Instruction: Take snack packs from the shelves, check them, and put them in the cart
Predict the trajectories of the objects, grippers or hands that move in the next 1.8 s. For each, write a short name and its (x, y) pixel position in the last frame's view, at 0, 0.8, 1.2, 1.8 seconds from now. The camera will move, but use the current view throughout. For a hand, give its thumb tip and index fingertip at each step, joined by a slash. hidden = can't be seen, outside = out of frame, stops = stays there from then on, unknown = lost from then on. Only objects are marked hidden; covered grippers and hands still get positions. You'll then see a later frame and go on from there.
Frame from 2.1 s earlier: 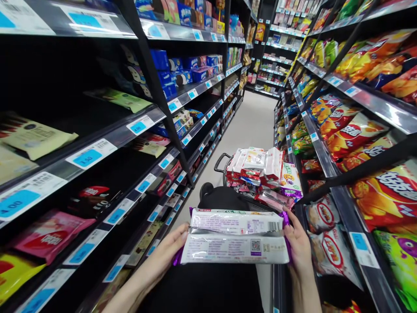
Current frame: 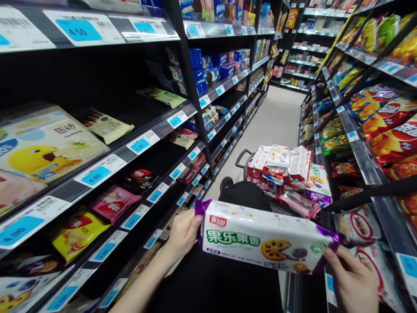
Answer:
white and purple blueberry cookie pack: (264, 237) (248, 231) (274, 227) (329, 181)
left hand: (201, 214)/(198, 230) (208, 221)/(207, 192) (215, 224)/(229, 200) (252, 248)/(264, 248)
right hand: (323, 254)/(323, 248) (300, 261)/(302, 231) (326, 259)/(316, 239) (339, 182)/(353, 201)

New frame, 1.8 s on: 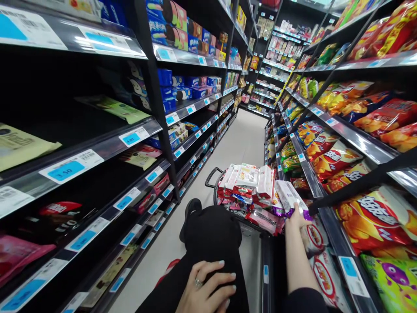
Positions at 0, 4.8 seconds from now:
left hand: (221, 296)/(235, 291) (154, 221)/(159, 209)
right hand: (297, 200)/(309, 216) (280, 251)/(272, 223)

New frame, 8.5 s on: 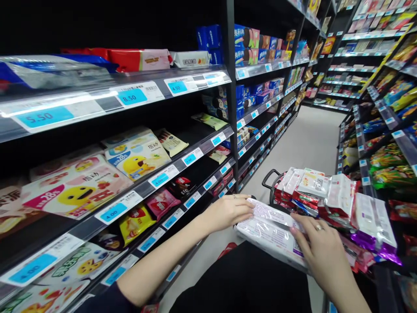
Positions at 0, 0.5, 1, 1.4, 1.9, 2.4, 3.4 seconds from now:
white and purple blueberry cookie pack: (277, 233) (273, 232) (276, 232) (275, 233) (286, 238) (287, 239) (283, 241)
left hand: (252, 217)/(253, 213) (245, 215)/(246, 209) (248, 214)/(249, 209) (238, 218)/(236, 211) (246, 241)/(245, 226) (245, 234)/(240, 221) (239, 225)/(240, 229)
right hand: (293, 228)/(290, 218) (293, 226)/(289, 216) (293, 226)/(284, 211) (294, 229)/(284, 215) (260, 228)/(256, 234) (261, 228)/(258, 234) (254, 224)/(255, 233)

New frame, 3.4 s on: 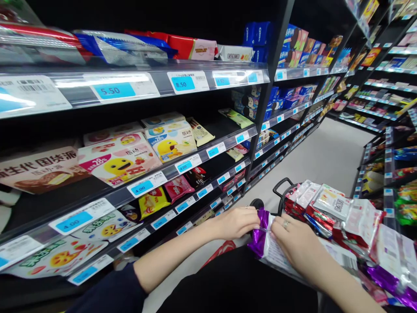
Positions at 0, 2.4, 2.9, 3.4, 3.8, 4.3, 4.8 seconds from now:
white and purple blueberry cookie pack: (306, 255) (297, 311) (288, 310) (288, 311) (284, 303) outside (297, 258)
left hand: (260, 227)/(258, 231) (250, 247)/(246, 250) (247, 249)/(244, 250) (244, 242)/(241, 251) (255, 254)/(251, 253) (251, 228)/(243, 242) (262, 215)/(262, 205)

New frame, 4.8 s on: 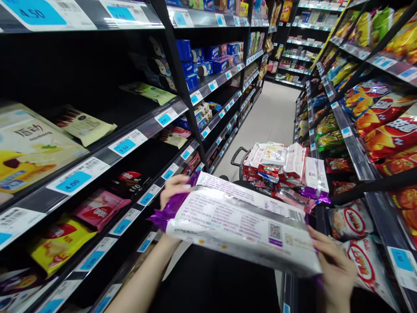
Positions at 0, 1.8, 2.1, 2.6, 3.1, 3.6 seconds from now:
white and purple blueberry cookie pack: (240, 223) (244, 238) (239, 239) (242, 248) (292, 226) (340, 186)
left hand: (189, 205)/(190, 193) (193, 204)/(196, 218) (192, 211)/(200, 222) (206, 240)/(221, 239) (278, 179)/(275, 184) (284, 187)/(282, 194)

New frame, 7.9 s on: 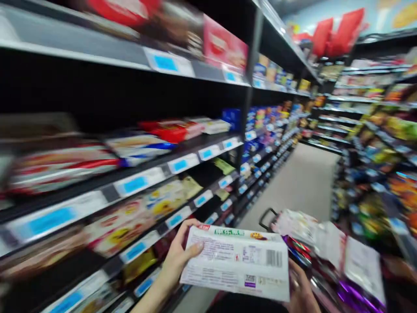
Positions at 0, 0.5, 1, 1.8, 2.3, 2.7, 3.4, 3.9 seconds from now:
white and purple blueberry cookie pack: (237, 261) (269, 277) (285, 282) (288, 273) (292, 277) (292, 283) (294, 271) (285, 256)
left hand: (201, 243)/(195, 227) (251, 248)/(244, 240) (257, 244)/(254, 249) (257, 227)/(252, 238) (257, 238)/(250, 250) (265, 265)/(266, 262) (278, 263)/(284, 256) (307, 273)/(315, 271)

